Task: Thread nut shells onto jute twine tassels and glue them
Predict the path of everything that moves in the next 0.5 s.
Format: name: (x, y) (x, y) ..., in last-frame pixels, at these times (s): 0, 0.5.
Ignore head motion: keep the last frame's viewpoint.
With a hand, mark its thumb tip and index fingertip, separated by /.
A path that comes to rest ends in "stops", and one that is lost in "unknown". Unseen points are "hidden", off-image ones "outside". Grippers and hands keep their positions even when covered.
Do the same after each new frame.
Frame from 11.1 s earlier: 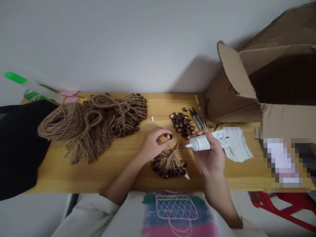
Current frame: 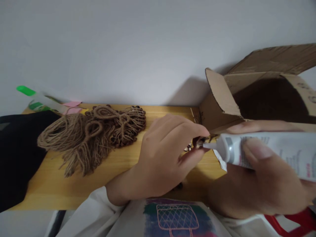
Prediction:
right hand: (252, 131)/(232, 134) (258, 143)/(234, 135)

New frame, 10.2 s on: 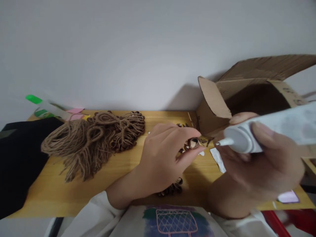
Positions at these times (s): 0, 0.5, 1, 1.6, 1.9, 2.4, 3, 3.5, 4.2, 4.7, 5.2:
white B-7000 glue tube: (274, 130) (233, 116) (257, 105) (262, 107) (278, 111) (307, 125) (230, 138) (211, 154) (226, 155) (211, 148) (213, 145)
dark brown nut shell: (194, 143) (197, 146) (197, 145) (199, 145) (170, 129) (158, 139) (158, 146) (158, 146) (158, 146) hidden hidden
left hand: (202, 144)/(199, 138) (204, 146)/(200, 141) (201, 143)/(202, 140) (201, 144)/(202, 141) (173, 134)/(173, 129) (160, 141)/(160, 137) (183, 150)/(183, 131) (162, 151)/(171, 140) (173, 152)/(181, 142) (174, 145)/(172, 141) (177, 144)/(175, 138)
right hand: (256, 119)/(231, 123) (245, 115)/(228, 121) (251, 102)/(216, 125) (239, 105)/(216, 122) (261, 107)/(226, 126) (293, 122)/(232, 136) (192, 147)/(182, 142) (214, 160)/(213, 150) (223, 153)/(227, 146) (214, 149)/(213, 140) (214, 148)/(214, 137)

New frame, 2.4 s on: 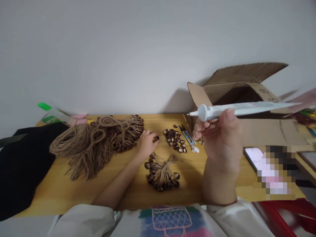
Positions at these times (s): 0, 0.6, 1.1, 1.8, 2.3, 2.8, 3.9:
white B-7000 glue tube: (239, 109) (204, 125) (189, 135) (199, 135) (190, 132) (192, 130) (250, 117)
left hand: (158, 140)/(158, 137) (173, 138)/(171, 122) (156, 137)/(161, 127) (163, 138)/(167, 127) (164, 134)/(162, 129) (167, 133)/(164, 127) (164, 135)/(167, 133)
right hand: (225, 106)/(207, 124) (176, 132)/(173, 133) (192, 141)/(189, 132) (200, 136)/(199, 129) (194, 135)/(191, 127) (194, 134)/(192, 124) (276, 100)/(233, 98)

